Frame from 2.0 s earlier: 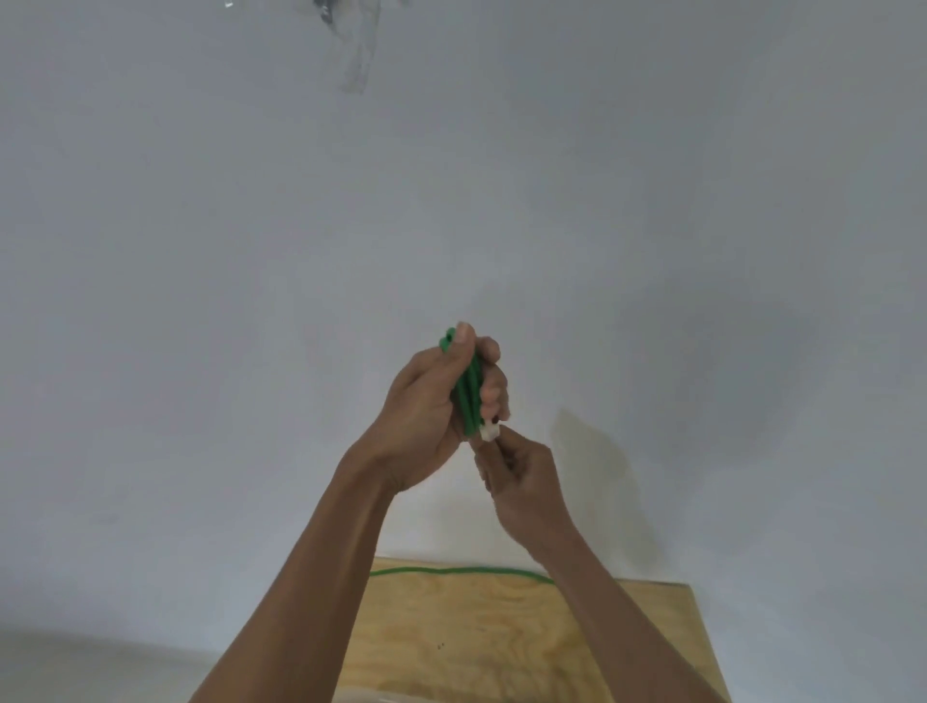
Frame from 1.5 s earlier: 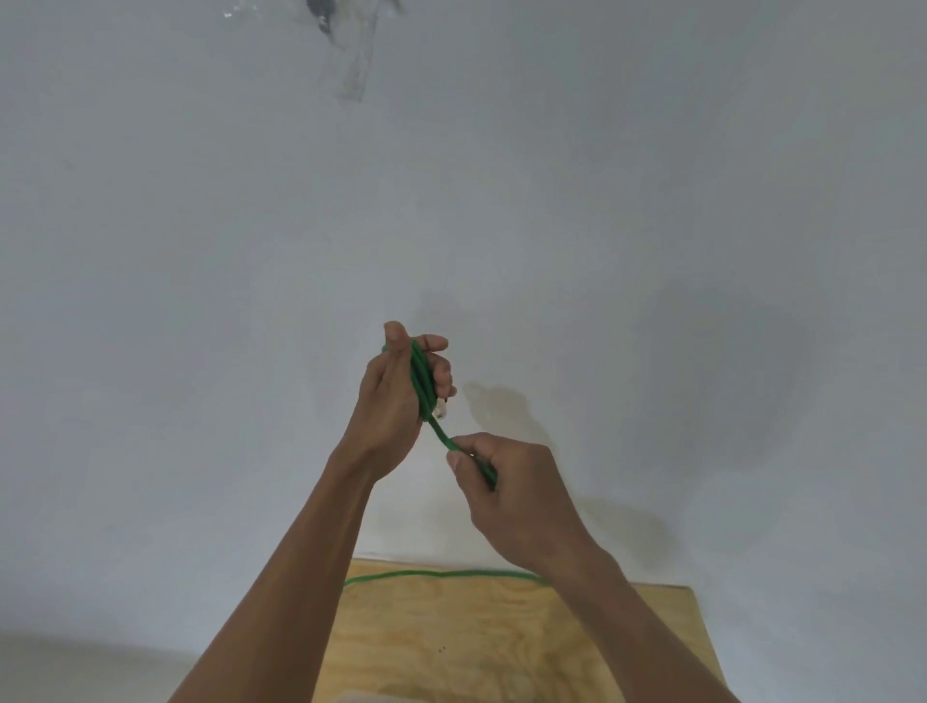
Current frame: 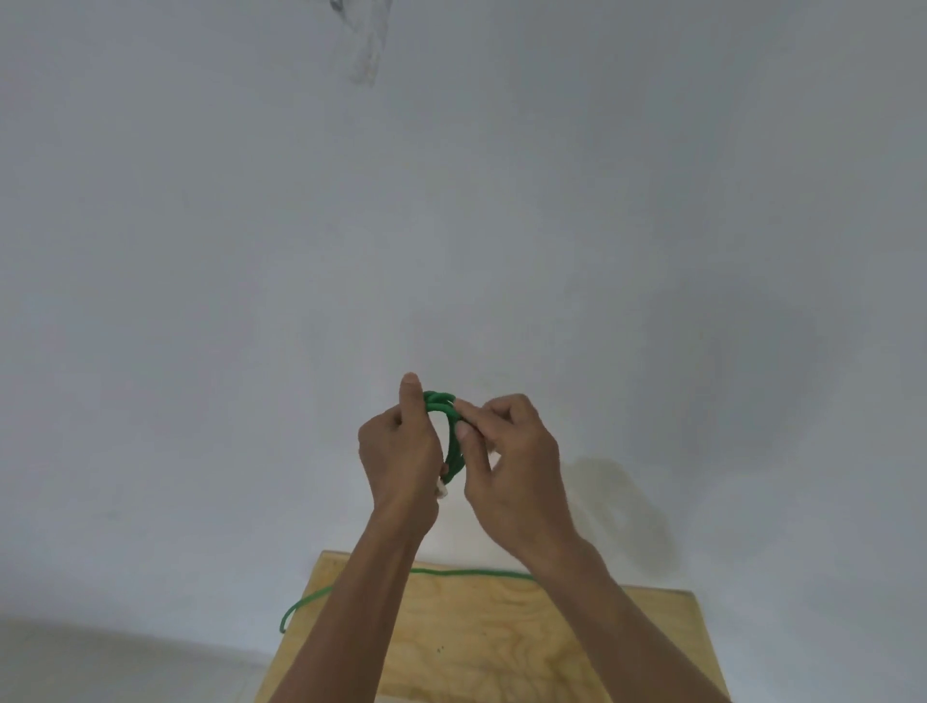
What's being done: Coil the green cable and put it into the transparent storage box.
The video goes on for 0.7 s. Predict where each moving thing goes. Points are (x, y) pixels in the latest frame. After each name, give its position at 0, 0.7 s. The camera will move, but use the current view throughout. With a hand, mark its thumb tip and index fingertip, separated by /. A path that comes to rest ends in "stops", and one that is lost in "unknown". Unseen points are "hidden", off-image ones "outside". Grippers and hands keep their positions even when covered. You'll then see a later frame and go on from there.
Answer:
left hand: (406, 373)/(420, 438) (412, 379)/(450, 420)
right hand: (463, 424)/(453, 403) (446, 430)/(472, 417)

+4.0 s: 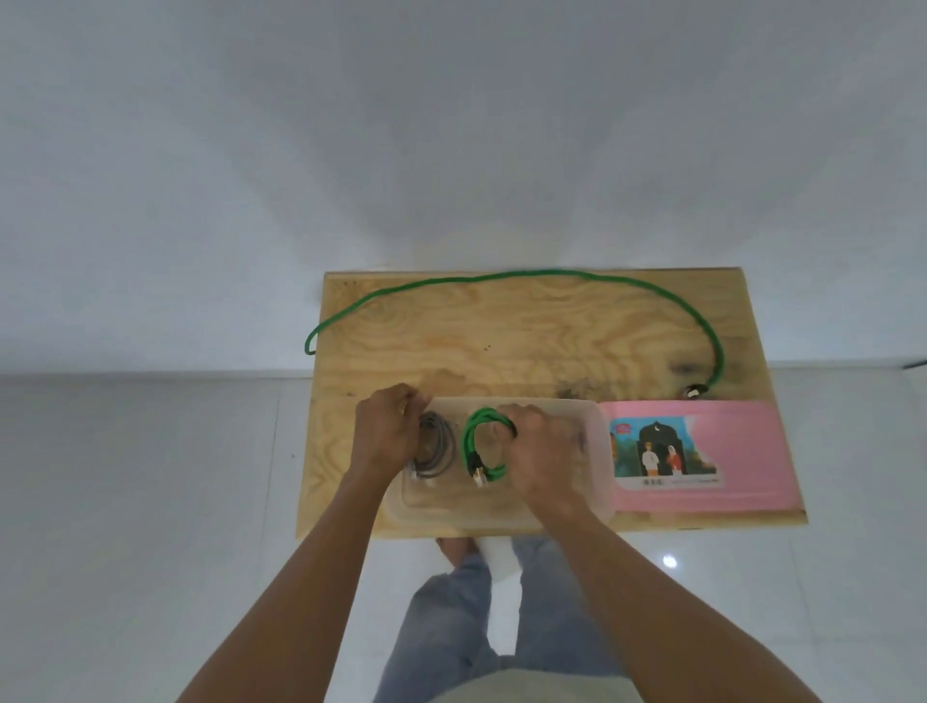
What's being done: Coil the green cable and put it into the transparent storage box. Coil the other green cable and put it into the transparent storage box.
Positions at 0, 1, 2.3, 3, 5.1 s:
green cable: (529, 272) (529, 272) (516, 261) (458, 106) hidden
left hand: (425, 393)/(419, 401) (419, 392)/(416, 398) (403, 301)/(398, 291) (377, 127)/(376, 180) unknown
right hand: (503, 419)/(500, 402) (482, 426)/(504, 405) (483, 300)/(473, 268) (472, 113)/(485, 122) outside

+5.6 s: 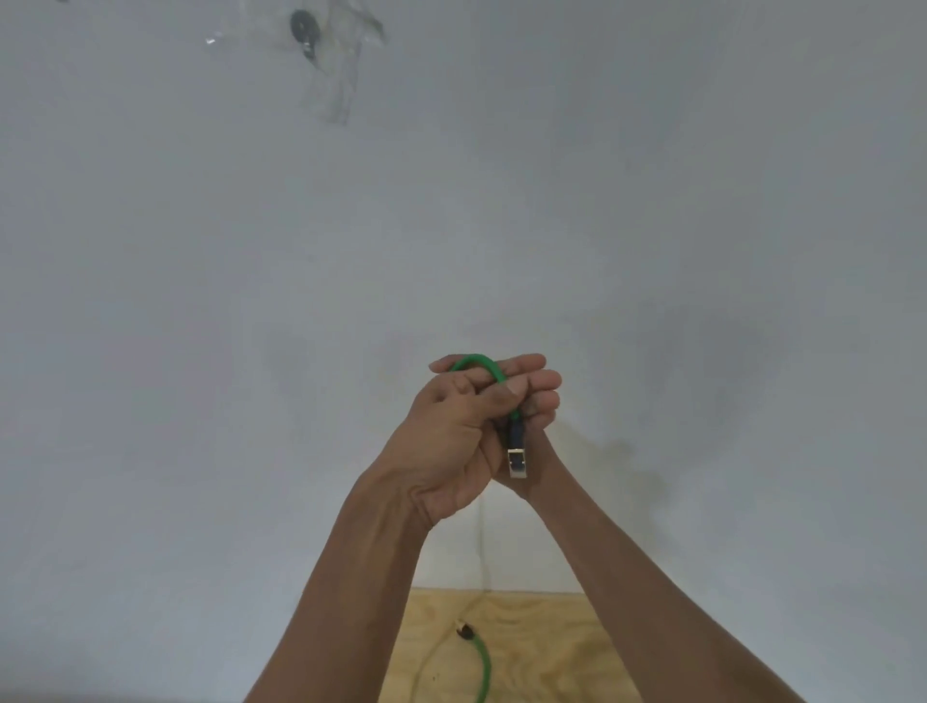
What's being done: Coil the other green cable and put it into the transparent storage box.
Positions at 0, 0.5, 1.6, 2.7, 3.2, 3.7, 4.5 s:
green cable: (481, 361) (474, 542) (596, 503) (483, 389) (450, 386) (479, 439) (480, 388)
left hand: (523, 384)/(545, 373) (458, 333)/(486, 323) (454, 348)/(462, 407) (485, 321)/(513, 355) (460, 330)/(472, 364) (467, 371)/(502, 457) (483, 336)/(503, 362)

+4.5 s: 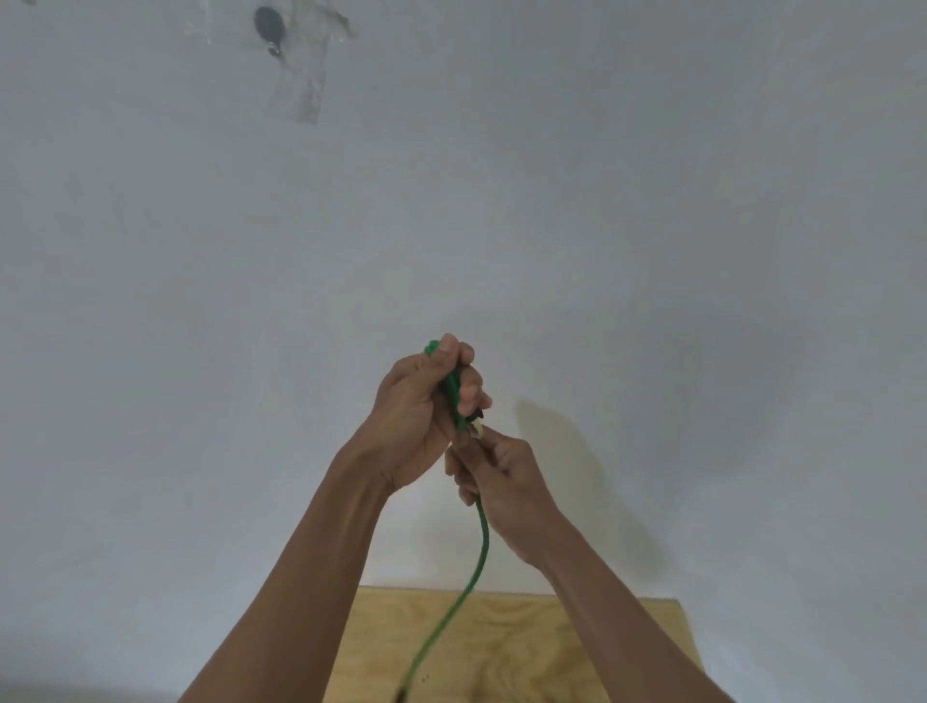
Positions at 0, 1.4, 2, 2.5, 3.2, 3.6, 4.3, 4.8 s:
green cable: (453, 391) (458, 439) (455, 395) (418, 378) (456, 439) (465, 449) (442, 429) (443, 431)
left hand: (456, 338)/(475, 365) (463, 383)/(492, 432) (456, 337)/(480, 364) (440, 369)/(449, 400) (446, 379)/(471, 463) (435, 371)/(448, 450) (421, 380)/(449, 424) (441, 369)/(445, 422)
right hand: (458, 433)/(445, 465) (464, 387)/(456, 379) (461, 427)/(454, 461) (445, 484)/(426, 471) (466, 405)/(466, 416) (456, 393)/(457, 404) (446, 432)/(444, 423) (455, 422)/(451, 443)

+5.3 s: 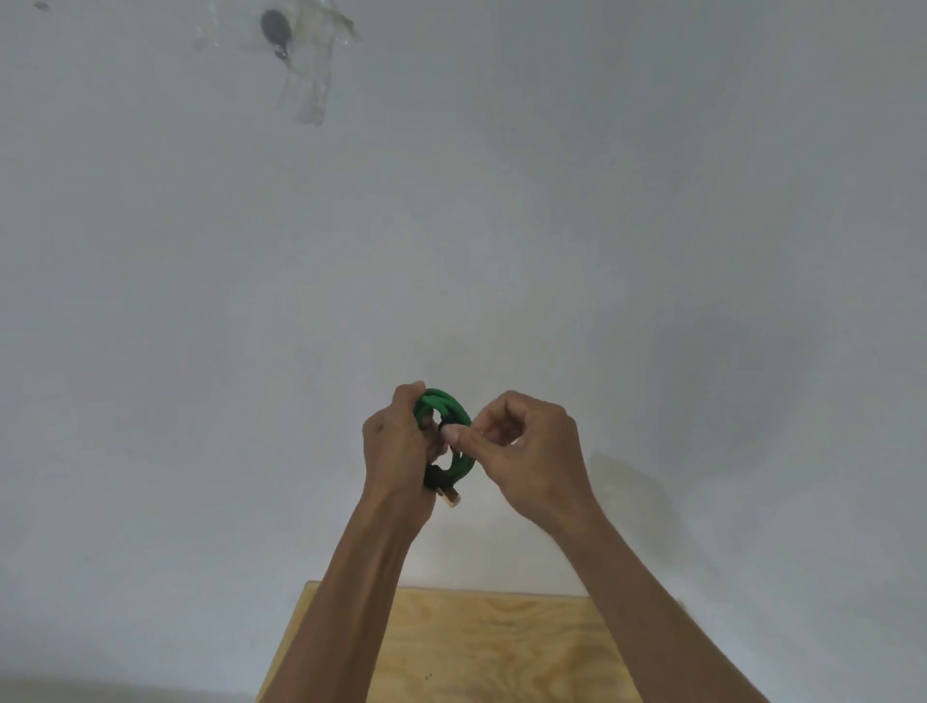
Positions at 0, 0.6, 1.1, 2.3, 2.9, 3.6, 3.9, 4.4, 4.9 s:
green cable: (446, 435) (448, 447) (455, 437) (454, 508) (444, 602) outside outside outside outside
left hand: (424, 385)/(430, 422) (428, 392)/(444, 440) (448, 383)/(446, 434) (432, 459)/(446, 503) (424, 547)/(436, 583) (365, 697)/(369, 670) outside outside outside
right hand: (449, 428)/(473, 427) (430, 441)/(449, 425) (453, 426)/(453, 429) (451, 489)/(455, 472) (444, 574)/(452, 561) outside outside outside outside

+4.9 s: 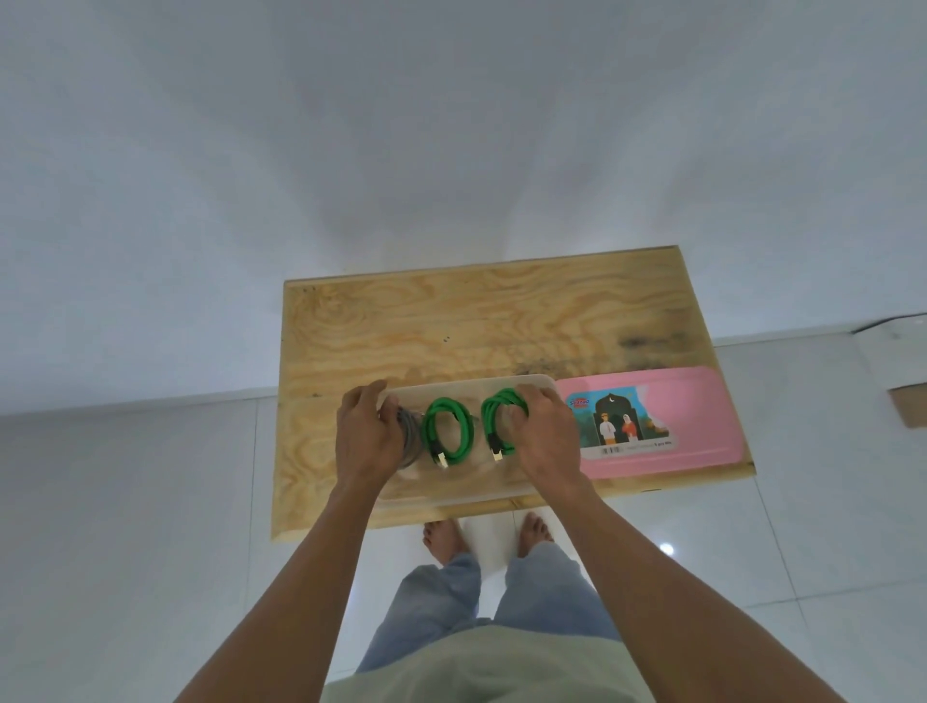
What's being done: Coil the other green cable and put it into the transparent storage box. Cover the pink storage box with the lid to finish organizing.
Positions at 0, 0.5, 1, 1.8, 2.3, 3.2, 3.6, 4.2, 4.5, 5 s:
pink lid with picture sticker: (650, 422) (650, 422) (650, 422) (711, 406) (771, 395) (472, 431) (454, 460) (457, 460) (457, 457) (459, 440)
left hand: (387, 398)/(384, 384) (402, 376)/(380, 362) (629, 357)/(596, 335) (650, 434)/(586, 386) (697, 428)/(632, 372) (453, 422)/(376, 381) (454, 458)/(385, 408) (452, 468)/(386, 419) (454, 466)/(382, 410) (442, 447)/(390, 397)
right hand: (519, 406)/(520, 388) (559, 361)/(561, 336) (739, 362)/(739, 336) (710, 427)/(729, 382) (741, 412)/(767, 377) (512, 413)/(558, 371) (509, 443)/(557, 403) (513, 448)/(557, 407) (512, 447)/(556, 403) (497, 435)/(524, 389)

